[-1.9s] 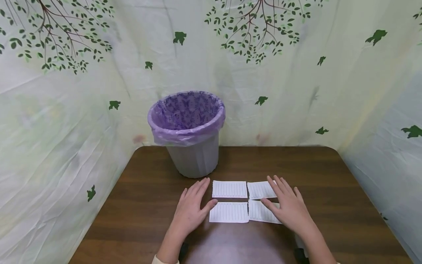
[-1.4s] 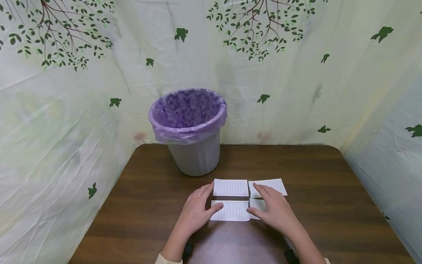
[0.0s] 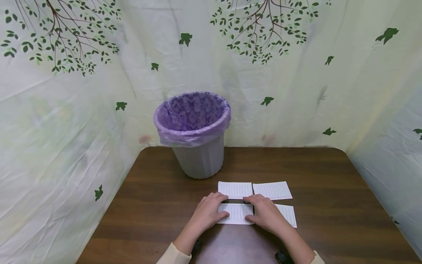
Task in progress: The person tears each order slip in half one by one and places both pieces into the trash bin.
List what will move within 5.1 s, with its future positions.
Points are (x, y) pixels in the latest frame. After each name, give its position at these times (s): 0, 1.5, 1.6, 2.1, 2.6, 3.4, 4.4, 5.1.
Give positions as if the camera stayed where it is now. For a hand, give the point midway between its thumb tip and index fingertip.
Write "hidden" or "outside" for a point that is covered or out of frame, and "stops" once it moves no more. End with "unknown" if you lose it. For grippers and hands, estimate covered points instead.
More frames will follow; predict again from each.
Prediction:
white lined order slip: (236, 214) (238, 221) (238, 220) (237, 214) (239, 209) (245, 204) (249, 208) (253, 207)
left hand: (222, 206) (224, 212) (225, 211) (228, 206) (229, 202) (236, 195) (237, 200) (238, 207)
right hand: (239, 208) (236, 212) (235, 211) (233, 207) (233, 201) (239, 195) (241, 196) (243, 194)

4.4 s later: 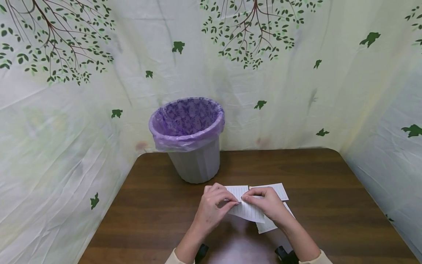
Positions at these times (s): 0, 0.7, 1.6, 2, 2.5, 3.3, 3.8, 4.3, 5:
white lined order slip: (244, 210) (248, 209) (258, 208) (255, 193) (240, 161) (212, 120) (204, 115) (198, 117) (198, 120)
torn half of order slip: hidden hidden (227, 213) (210, 194) (186, 159) (174, 120) (178, 118) (185, 124) hidden
left hand: (232, 202) (233, 209) (224, 205) (206, 187) (183, 149) (168, 108) (174, 107) (176, 113) (179, 114)
right hand: (236, 199) (239, 197) (243, 194) (239, 180) (224, 150) (200, 107) (193, 102) (190, 104) (188, 111)

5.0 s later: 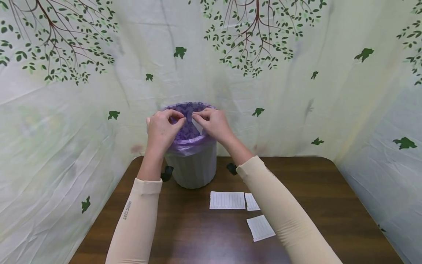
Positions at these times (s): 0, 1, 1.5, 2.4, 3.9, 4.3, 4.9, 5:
white lined order slip: (263, 227) (263, 227) (263, 227) (263, 227) (271, 227) (271, 227) (274, 233) (273, 232)
left hand: (179, 118) (188, 123) (201, 147) (240, 192) (255, 222) (254, 223) (257, 223) (258, 221)
right hand: (188, 115) (197, 118) (220, 140) (256, 185) (262, 219) stops

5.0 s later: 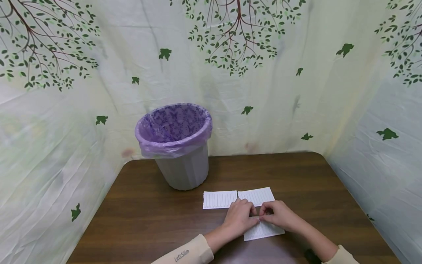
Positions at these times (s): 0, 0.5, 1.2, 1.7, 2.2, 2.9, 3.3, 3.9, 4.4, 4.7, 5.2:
white lined order slip: (262, 229) (261, 219) (258, 213) (256, 216) (257, 216) (268, 209) (267, 209) (243, 184) (213, 146) (196, 126) (182, 118)
torn half of order slip: hidden hidden hidden hidden hidden (254, 236) (250, 231) (210, 177) (179, 137) (166, 123) (163, 123)
left hand: (250, 218) (251, 211) (249, 205) (246, 205) (245, 209) (250, 227) (244, 222) (204, 167) (169, 125) (155, 111) (153, 114)
right hand: (254, 218) (254, 212) (251, 205) (248, 207) (248, 205) (253, 198) (251, 198) (230, 174) (205, 133) (191, 110) (176, 106)

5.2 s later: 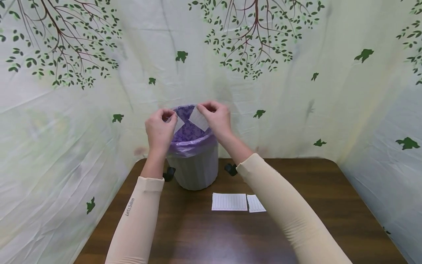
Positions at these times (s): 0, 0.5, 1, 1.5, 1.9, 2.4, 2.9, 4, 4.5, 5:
left hand: (168, 114) (174, 118) (178, 119) (187, 122) (200, 142) (215, 174) (221, 189) (218, 197) (218, 199) (219, 194)
right hand: (192, 107) (189, 114) (190, 119) (197, 118) (216, 132) (223, 168) (227, 190) (230, 197) (230, 199) (227, 195)

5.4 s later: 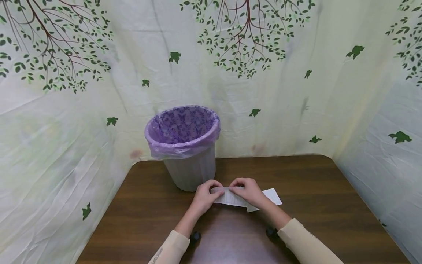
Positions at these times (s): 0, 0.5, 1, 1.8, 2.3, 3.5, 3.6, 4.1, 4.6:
white lined order slip: (228, 197) (231, 193) (233, 191) (238, 193) (250, 191) (229, 143) (222, 136) (204, 123) (197, 123)
torn half of order slip: hidden hidden hidden hidden (232, 193) (197, 153) (192, 142) (180, 128) (178, 129)
left hand: (217, 189) (223, 183) (222, 185) (225, 187) (223, 191) (187, 143) (181, 134) (169, 118) (169, 120)
right hand: (223, 189) (224, 185) (228, 185) (233, 183) (237, 181) (215, 132) (207, 125) (190, 112) (187, 110)

